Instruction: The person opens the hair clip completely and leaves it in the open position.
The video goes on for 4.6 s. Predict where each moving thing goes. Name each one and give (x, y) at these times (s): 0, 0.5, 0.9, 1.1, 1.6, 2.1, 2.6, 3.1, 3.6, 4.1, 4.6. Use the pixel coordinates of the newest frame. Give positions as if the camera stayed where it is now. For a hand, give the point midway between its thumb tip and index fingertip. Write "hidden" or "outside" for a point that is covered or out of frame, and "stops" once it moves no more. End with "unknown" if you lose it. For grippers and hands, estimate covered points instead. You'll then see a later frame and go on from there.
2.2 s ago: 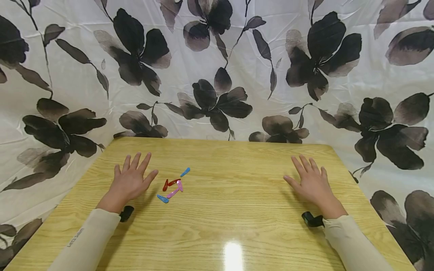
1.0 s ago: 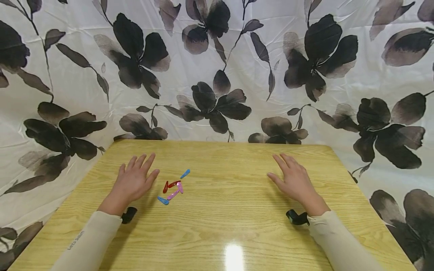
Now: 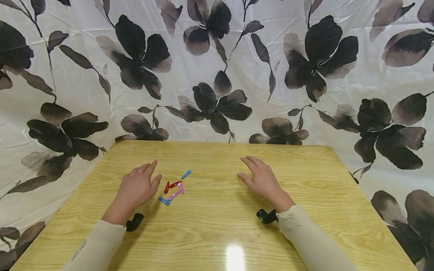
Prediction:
left hand: (153, 168) (155, 175) (159, 181) (160, 185) (161, 191) (162, 195) stops
right hand: (233, 166) (216, 168) (204, 171) (198, 173) (189, 180) (181, 185) (174, 188) (173, 191) stops

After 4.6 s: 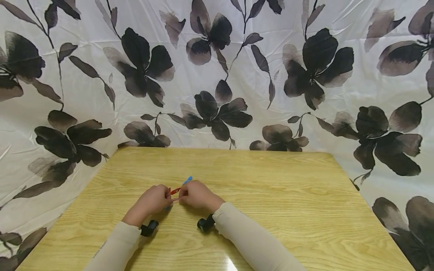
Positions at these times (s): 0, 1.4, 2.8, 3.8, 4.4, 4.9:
pink snap hair clip: (176, 199) (203, 180) (225, 185) (226, 187) stops
left hand: (165, 201) (195, 179) (216, 184) (217, 185) stops
right hand: (175, 199) (200, 178) (221, 184) (224, 186) (225, 187) (226, 189)

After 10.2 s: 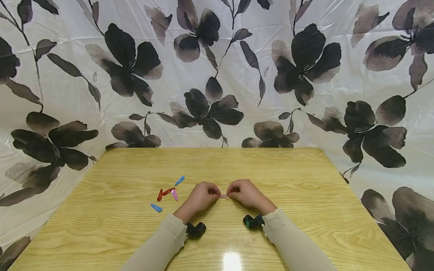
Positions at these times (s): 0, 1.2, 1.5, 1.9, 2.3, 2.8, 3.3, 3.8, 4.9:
left hand: (214, 194) (212, 193) (209, 189) (203, 183) (195, 178) (183, 175) (175, 176) (170, 178) (170, 185)
right hand: (222, 193) (220, 192) (219, 189) (212, 185) (205, 181) (195, 178) (186, 174) (183, 174) (176, 176)

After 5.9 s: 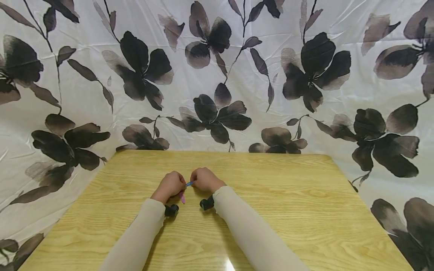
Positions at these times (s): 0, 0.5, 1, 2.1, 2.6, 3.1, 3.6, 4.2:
blue snap hair clip: (189, 184) (190, 179) (193, 174) (209, 168) (217, 171) (222, 174) (227, 179) (228, 181)
left hand: (178, 186) (181, 181) (185, 175) (200, 168) (207, 171) (212, 174) (217, 178) (218, 180)
right hand: (187, 182) (188, 178) (190, 173) (207, 167) (214, 171) (219, 174) (225, 179) (226, 180)

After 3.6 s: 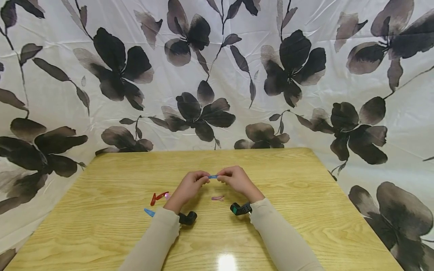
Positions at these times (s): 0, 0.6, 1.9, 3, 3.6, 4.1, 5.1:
blue snap hair clip: (213, 177) (214, 179) (213, 181) (212, 186) (211, 190) (211, 193) (211, 194)
left hand: (203, 177) (204, 179) (204, 180) (203, 184) (202, 189) (201, 192) (201, 194)
right hand: (211, 177) (212, 178) (211, 179) (209, 183) (209, 187) (209, 189) (208, 191)

